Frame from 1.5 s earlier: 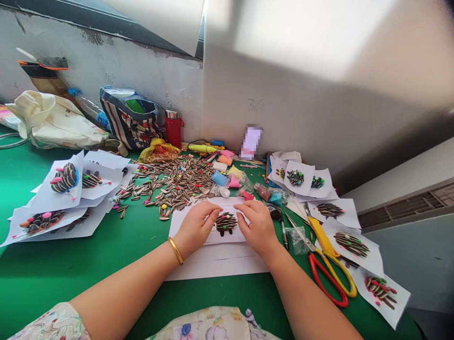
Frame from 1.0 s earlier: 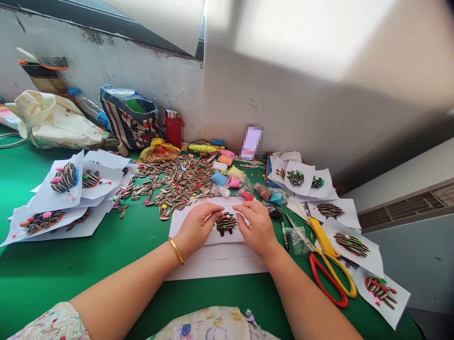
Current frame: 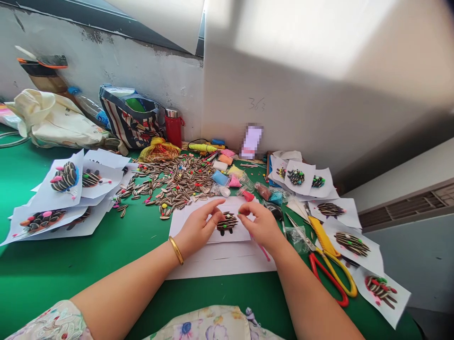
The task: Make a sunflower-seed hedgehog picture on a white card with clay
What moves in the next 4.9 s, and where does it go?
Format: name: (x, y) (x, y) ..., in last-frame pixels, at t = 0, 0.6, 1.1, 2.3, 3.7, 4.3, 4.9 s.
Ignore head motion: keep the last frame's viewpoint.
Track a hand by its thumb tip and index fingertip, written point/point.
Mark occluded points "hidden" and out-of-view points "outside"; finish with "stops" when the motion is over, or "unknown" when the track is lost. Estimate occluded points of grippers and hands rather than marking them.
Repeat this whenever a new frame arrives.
small bag of red clay: (248, 195) (248, 195) (248, 195) (248, 195) (225, 217) (227, 218) (247, 195)
left hand: (221, 214)/(225, 202) (219, 211)/(222, 201) (219, 212)/(223, 203) (219, 213)/(223, 204) (222, 214)/(224, 212) (221, 214)/(218, 220) (217, 209)/(223, 205)
right hand: (240, 215)/(239, 214) (237, 221)/(234, 218) (238, 219)/(233, 218) (237, 220)/(234, 221) (231, 221)/(227, 220) (236, 220)/(231, 220) (249, 207)/(245, 196)

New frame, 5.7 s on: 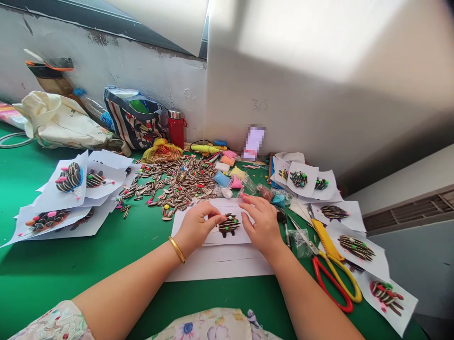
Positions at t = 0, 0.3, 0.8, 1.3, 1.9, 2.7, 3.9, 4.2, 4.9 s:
left hand: (225, 214)/(221, 220) (224, 215)/(222, 212) (224, 216)/(224, 216) (222, 215)/(225, 214) (224, 215)/(222, 222) (232, 223)/(225, 235) (221, 212)/(224, 221) (221, 212)/(223, 221) (209, 201)/(213, 207)
right hand: (245, 213)/(239, 206) (242, 216)/(235, 209) (240, 219)/(232, 211) (240, 220)/(231, 212) (241, 218)/(232, 212) (227, 227)/(225, 226) (244, 225)/(240, 226) (245, 225)/(240, 226) (251, 215)/(245, 215)

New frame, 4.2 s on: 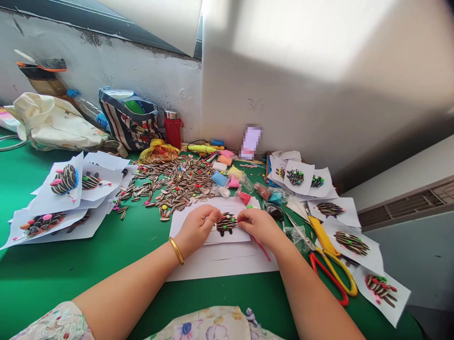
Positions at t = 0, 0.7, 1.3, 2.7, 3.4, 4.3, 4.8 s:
white card with seed hedgehog: (226, 223) (226, 223) (226, 223) (224, 225) (225, 223) (215, 212) (214, 212)
left hand: (219, 211)/(221, 220) (207, 200)/(211, 206) (209, 208)/(209, 206) (204, 213)/(202, 215) (207, 215)/(211, 207) (198, 210)/(193, 215) (197, 213)/(194, 216)
right hand: (242, 223)/(238, 224) (249, 213)/(242, 213) (243, 214)/(238, 213) (252, 207)/(248, 206) (244, 208)/(238, 210) (247, 203)/(239, 205) (244, 207)/(238, 221)

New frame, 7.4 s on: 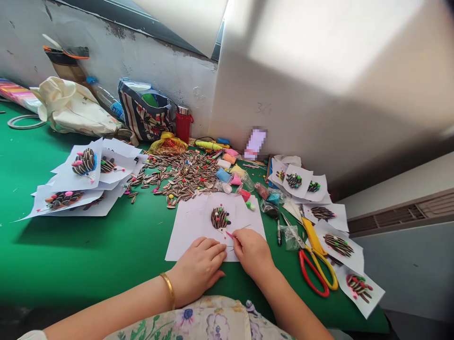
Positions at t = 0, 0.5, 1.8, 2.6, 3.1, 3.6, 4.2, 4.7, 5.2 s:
white card with seed hedgehog: (220, 219) (220, 219) (220, 219) (226, 220) (240, 217) (265, 218) (214, 210) (107, 151) (98, 151)
pink clay tool: (231, 235) (228, 234) (257, 219) hidden hidden hidden hidden (272, 232) (272, 232)
left hand: (224, 273)/(229, 256) (223, 273)/(228, 257) (223, 267)/(228, 262) (210, 241)/(212, 227) (230, 223)/(234, 214) (250, 225)/(249, 217) (204, 224)/(205, 208) (112, 170)/(101, 155) (98, 160)/(103, 152)
right hand: (237, 237)/(234, 241) (234, 239)/(233, 241) (256, 220)/(251, 216) (237, 213)/(235, 211) (253, 212)/(250, 210) (274, 220)/(270, 216) (238, 214)/(232, 210) (236, 217)/(231, 214) (236, 219)/(232, 214)

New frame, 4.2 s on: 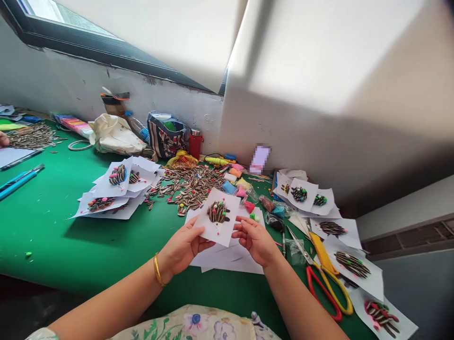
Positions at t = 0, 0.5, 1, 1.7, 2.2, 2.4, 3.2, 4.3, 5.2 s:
white card with seed hedgehog: (218, 215) (138, 166) (131, 166) (136, 168) stops
pink clay tool: hidden (272, 240) (272, 240) (272, 240) (272, 240) (272, 240) (259, 232) hidden (265, 233)
black pen: (284, 245) (284, 245) (284, 245) (284, 245) (284, 245) (284, 245) hidden (255, 224) (245, 233)
blank white card: (225, 230) (225, 230) (225, 230) (225, 230) (225, 230) (225, 229) (236, 229) (229, 228) (229, 228)
left hand: (208, 227)/(211, 215) (140, 180)/(133, 169) (130, 173)/(134, 167) (137, 178)/(146, 173) (188, 192)/(189, 190) (215, 233)/(218, 222) (214, 255)/(221, 236) (222, 241)/(227, 225) (213, 230)/(222, 222)
right hand: (240, 221)/(235, 218) (239, 225)/(235, 223) (239, 226)/(236, 223) (239, 227)/(235, 224) (237, 230)/(232, 227) (238, 242)/(230, 235) (262, 232)/(261, 235) (243, 219)/(248, 217) (231, 230)/(230, 230)

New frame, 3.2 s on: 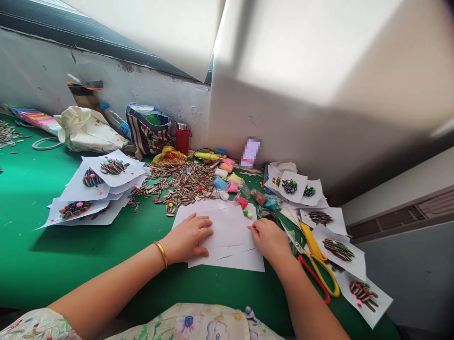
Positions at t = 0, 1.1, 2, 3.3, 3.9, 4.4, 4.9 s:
black pen: hidden (247, 221) (237, 230) (230, 240) stops
left hand: (207, 255)/(214, 234) (214, 240)/(219, 224) (205, 229)/(214, 220) stops
right hand: (255, 228)/(254, 230) (235, 217)/(240, 214) (223, 228)/(222, 228) (216, 239)/(214, 240) (217, 238)/(213, 241) (220, 234)/(217, 236) (219, 236)/(216, 237)

